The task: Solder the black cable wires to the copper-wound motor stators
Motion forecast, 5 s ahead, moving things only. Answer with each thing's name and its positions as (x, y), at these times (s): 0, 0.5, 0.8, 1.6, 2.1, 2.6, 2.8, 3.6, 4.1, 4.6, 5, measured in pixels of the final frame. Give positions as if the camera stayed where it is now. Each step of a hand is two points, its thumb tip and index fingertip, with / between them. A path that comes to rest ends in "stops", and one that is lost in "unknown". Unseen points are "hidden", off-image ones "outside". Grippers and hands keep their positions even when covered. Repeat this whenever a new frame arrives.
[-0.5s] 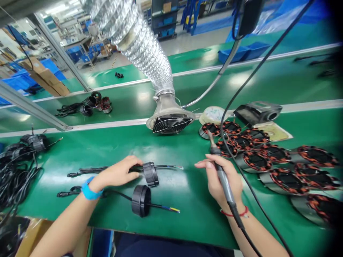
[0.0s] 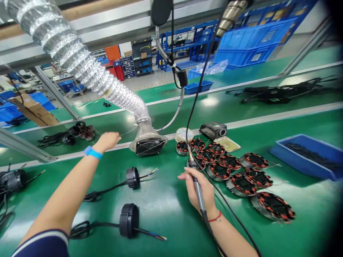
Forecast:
soldering iron: (197, 186) (173, 196) (179, 194) (199, 170) (178, 192) (170, 191) (171, 191) (170, 187) (177, 185) (177, 191) (171, 189)
black motor cap with cable: (132, 178) (132, 178) (132, 178) (132, 178) (132, 178) (132, 178) (132, 178) (132, 178) (137, 188) (142, 198) (138, 199)
copper-wound motor stator: (199, 163) (199, 163) (199, 163) (194, 163) (163, 187) (160, 186) (160, 186) (161, 183) (168, 181) (162, 181) (162, 181)
thin solder wire: (126, 133) (73, 171) (85, 166) (99, 168) (97, 167) (99, 168) (96, 169) (102, 167) (119, 164) (112, 158) (109, 161)
left hand: (121, 137)/(120, 141) (126, 191)/(122, 202) (139, 197)/(132, 209) (145, 178)/(141, 182) (153, 184)/(149, 188) (154, 182)/(152, 187) (151, 182)/(150, 184) (156, 192)/(152, 198) (160, 220)/(156, 219) (152, 195)/(150, 197) (151, 189)/(151, 192)
right hand: (187, 176)/(184, 170) (158, 198)/(158, 182) (159, 188)/(168, 175) (196, 169)/(191, 164) (169, 197)/(163, 181) (160, 197)/(158, 180) (160, 196)/(158, 179) (159, 192)/(160, 173) (176, 191)/(166, 170) (165, 188)/(164, 175) (158, 189)/(159, 175)

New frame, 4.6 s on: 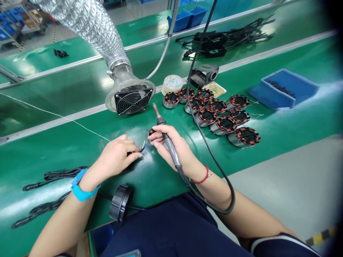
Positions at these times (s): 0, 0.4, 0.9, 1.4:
soldering iron: (169, 143) (162, 143) (162, 144) (165, 145)
thin solder wire: (80, 125) (75, 128) (77, 134) (77, 131)
left hand: (141, 154)/(139, 156) (139, 148)/(140, 150) (142, 147)/(139, 156) (147, 144)/(142, 150)
right hand: (155, 144)/(153, 130) (148, 147)/(148, 132) (145, 148)/(148, 131) (150, 144)/(153, 131)

